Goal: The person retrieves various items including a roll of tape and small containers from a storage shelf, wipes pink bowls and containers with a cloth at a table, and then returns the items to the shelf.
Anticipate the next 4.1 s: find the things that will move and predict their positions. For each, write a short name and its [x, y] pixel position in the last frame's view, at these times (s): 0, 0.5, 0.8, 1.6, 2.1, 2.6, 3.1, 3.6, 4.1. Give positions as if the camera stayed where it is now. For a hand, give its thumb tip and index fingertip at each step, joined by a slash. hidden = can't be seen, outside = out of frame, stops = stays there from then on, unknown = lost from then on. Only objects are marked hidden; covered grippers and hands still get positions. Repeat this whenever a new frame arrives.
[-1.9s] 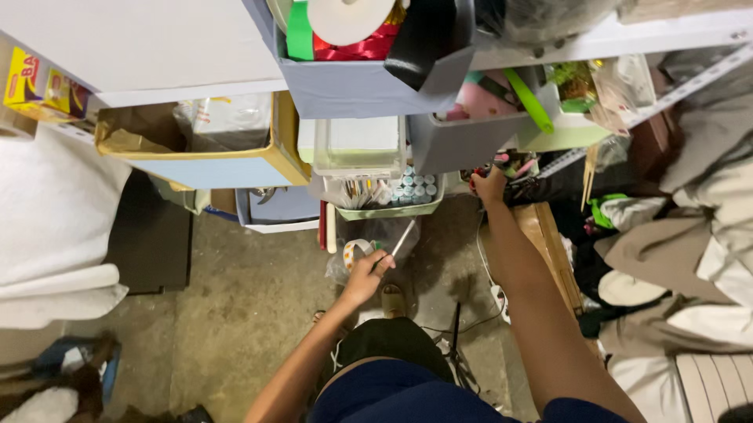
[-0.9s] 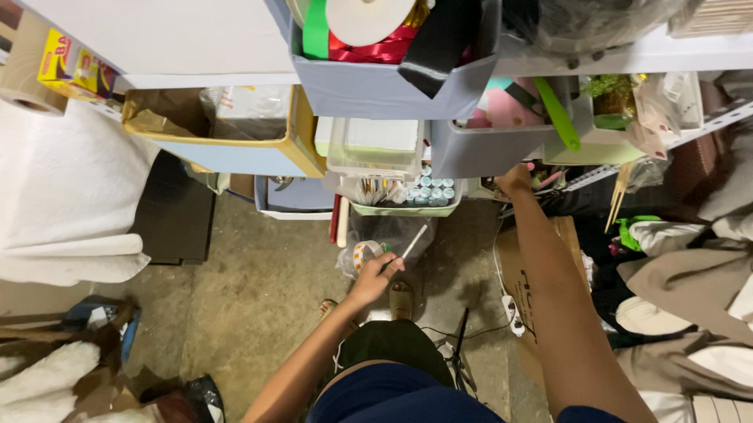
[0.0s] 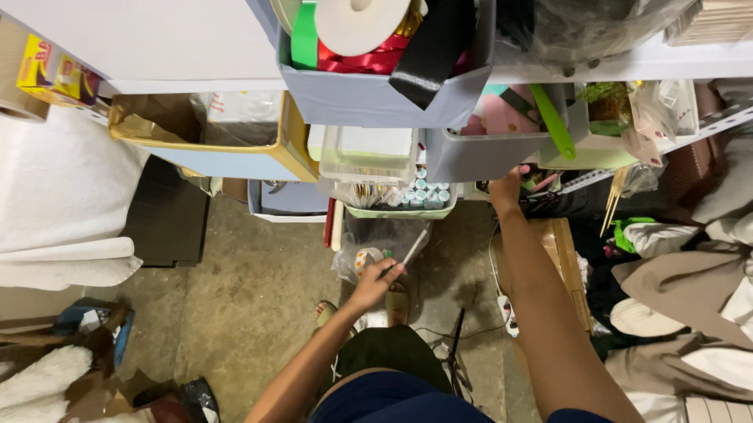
stack of tape rolls: [369, 260] [391, 255] [382, 257] [425, 238] [410, 260] [395, 257] [403, 250] [410, 234] outside
thin white craft knife: [411, 250] [429, 247] [420, 247] [472, 216] [528, 181] [540, 166] hidden hidden hidden
left hand: [400, 267]/[401, 273] [419, 265]/[423, 271] [412, 267]/[416, 271] [456, 253]/[462, 239] [411, 276]/[412, 245] [404, 273]/[396, 237] [408, 256]/[405, 224] [380, 259]/[376, 215] [338, 256]/[347, 242]
right hand: [494, 161]/[497, 149] [490, 188]/[502, 170] [488, 184]/[489, 167] [469, 229]/[462, 230] [540, 190]/[539, 183] [520, 159]/[522, 157] [443, 222]/[437, 216] [426, 244]/[430, 217] outside

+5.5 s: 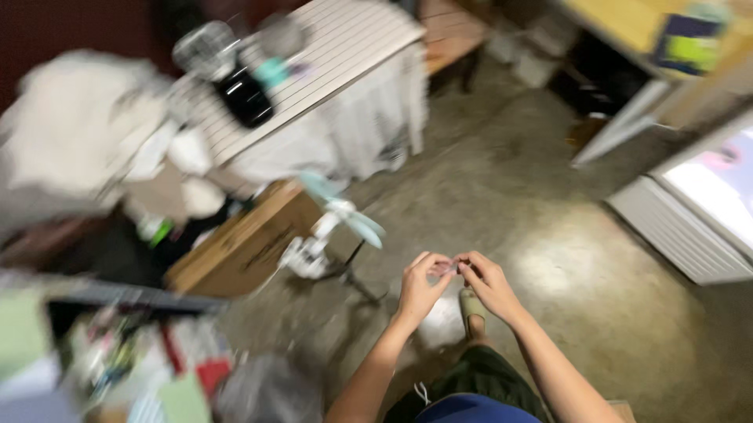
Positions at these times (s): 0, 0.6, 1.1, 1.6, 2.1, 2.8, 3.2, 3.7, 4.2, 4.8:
left hand: [451, 274]/[448, 263] [600, 113]/[612, 103] outside outside outside outside outside outside outside outside
right hand: [462, 268]/[457, 266] [626, 114]/[620, 112] outside outside outside outside outside outside outside outside

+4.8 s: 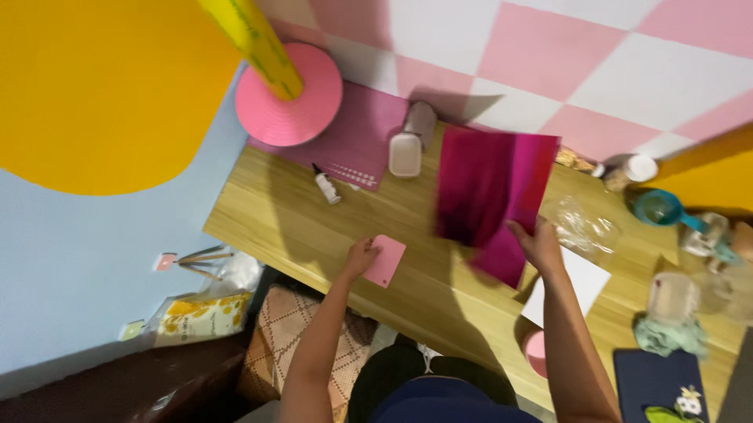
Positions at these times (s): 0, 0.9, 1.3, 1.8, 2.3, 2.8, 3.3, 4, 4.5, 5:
shiny magenta foil sheet: [494, 197] [510, 173] [445, 168] [436, 166] [449, 167] [401, 143] hidden hidden hidden hidden
pink plastic scraper: [384, 260] [367, 225] [367, 225] [367, 225] [367, 225] [367, 225] [367, 225] [367, 225] [376, 235] [393, 242]
clear plastic wrapper: [584, 227] [584, 227] [584, 227] [584, 227] [584, 227] [584, 227] [584, 227] [584, 227] [584, 227] [550, 238]
small white lidded container: [405, 155] [448, 180] [457, 182] [469, 185] stops
lilac-grey cloth: [419, 121] [461, 135] [470, 141] stops
left hand: [385, 244]/[379, 232] [447, 147]/[446, 138] [383, 151]/[371, 133] [385, 131]/[389, 119] [391, 154]/[393, 137] [370, 145]/[372, 136] [384, 153]/[386, 139] [379, 167]/[387, 146] [375, 235]/[368, 218] [395, 238]/[386, 224]
right hand: [509, 222]/[516, 215] [519, 184]/[524, 174] [456, 168]/[461, 159] [441, 172]/[447, 166] [450, 175]/[460, 172] [389, 150]/[401, 144] [398, 149]/[404, 150] [411, 109]/[413, 104] [443, 171]/[445, 169] [544, 240]/[564, 228]

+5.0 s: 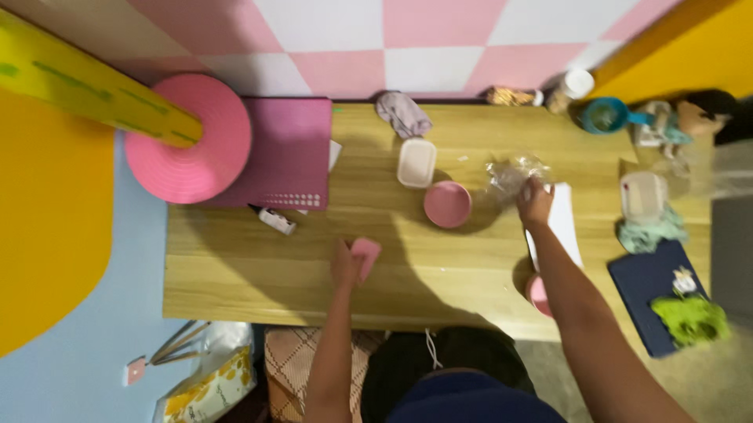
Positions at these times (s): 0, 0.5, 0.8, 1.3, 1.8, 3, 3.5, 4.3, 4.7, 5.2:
pink plastic scraper: [365, 256] [442, 237] [401, 240] [398, 253] [427, 261] [472, 311] [406, 294] [476, 287] [497, 285] [489, 279]
white paper sheet: [560, 226] [560, 226] [560, 226] [506, 142] [525, 201] [519, 199] [540, 231] [495, 266] [498, 251] [493, 254]
clear plastic wrapper: [513, 180] [462, 248] [413, 270] [409, 283] [442, 292] hidden hidden hidden hidden [517, 318]
pink bowl: [540, 294] [540, 294] [540, 294] [540, 294] [540, 294] [496, 294] [384, 250] stops
left hand: [366, 247]/[352, 235] [444, 226]/[449, 219] [403, 226]/[407, 223] [398, 241]/[401, 235] [428, 252]/[424, 247] [490, 305]/[479, 300] [415, 294]/[409, 291] [477, 287]/[472, 281] [506, 290]/[497, 282] [482, 290]/[463, 279]
right hand: [510, 192]/[526, 173] [458, 263]/[457, 239] [516, 208]/[517, 181] [524, 153]/[513, 126] [525, 210]/[528, 163] [533, 180]/[524, 179] [570, 228]/[564, 225] [515, 272]/[517, 264] [516, 267]/[509, 259] [508, 267]/[502, 260]

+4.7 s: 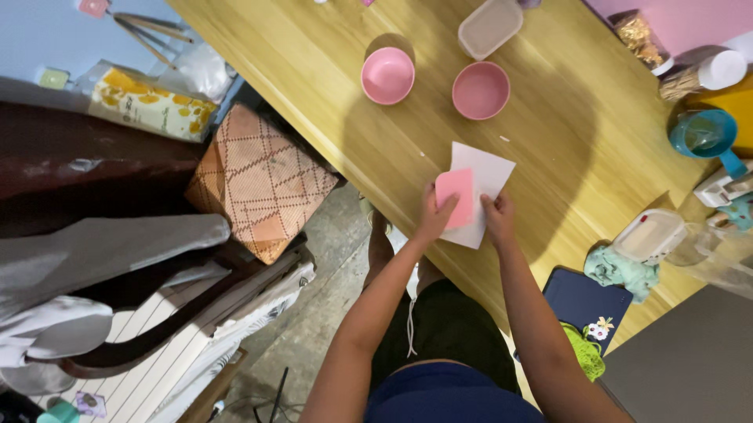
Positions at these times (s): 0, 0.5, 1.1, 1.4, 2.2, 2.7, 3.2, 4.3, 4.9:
pink plastic scraper: [454, 197] [452, 185] [380, 134] stops
white paper sheet: [480, 188] [477, 186] [505, 181] [457, 189] [378, 235] [355, 259] [371, 323] outside outside
clear plastic wrapper: hidden [444, 226] [482, 211] [454, 198] [375, 238] [350, 261] [364, 293] hidden hidden
left hand: [458, 197]/[457, 189] [438, 174]/[432, 161] [388, 153]/[361, 143] [452, 193]/[415, 158] [371, 233]/[355, 219] [349, 258]/[342, 237] [364, 284]/[378, 275] outside outside
right hand: [484, 196]/[484, 186] [477, 190]/[477, 182] [514, 187]/[517, 177] [476, 190]/[476, 184] [398, 201]/[401, 170] [392, 245]/[379, 235] [394, 324]/[402, 301] outside outside

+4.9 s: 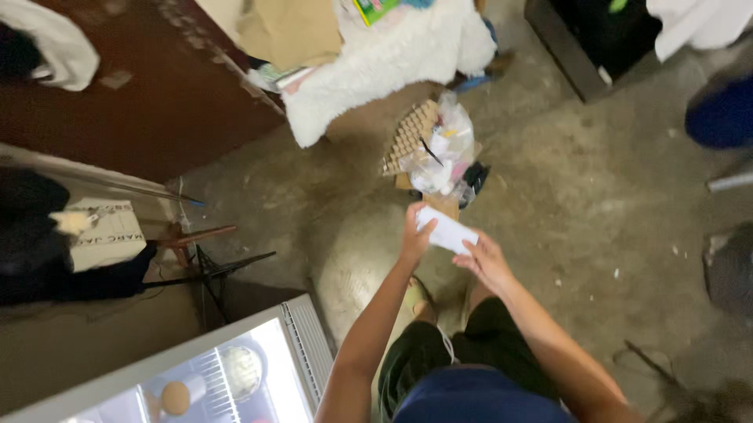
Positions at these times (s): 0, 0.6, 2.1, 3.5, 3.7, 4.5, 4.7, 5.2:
white paper sheet: [447, 231] [553, 14] hidden hidden hidden hidden hidden hidden
left hand: [437, 220]/[426, 203] [461, 89]/[446, 90] outside outside outside outside outside outside
right hand: [467, 245]/[461, 235] [562, 15]/[566, 16] [419, 365]/[424, 374] outside outside outside outside outside

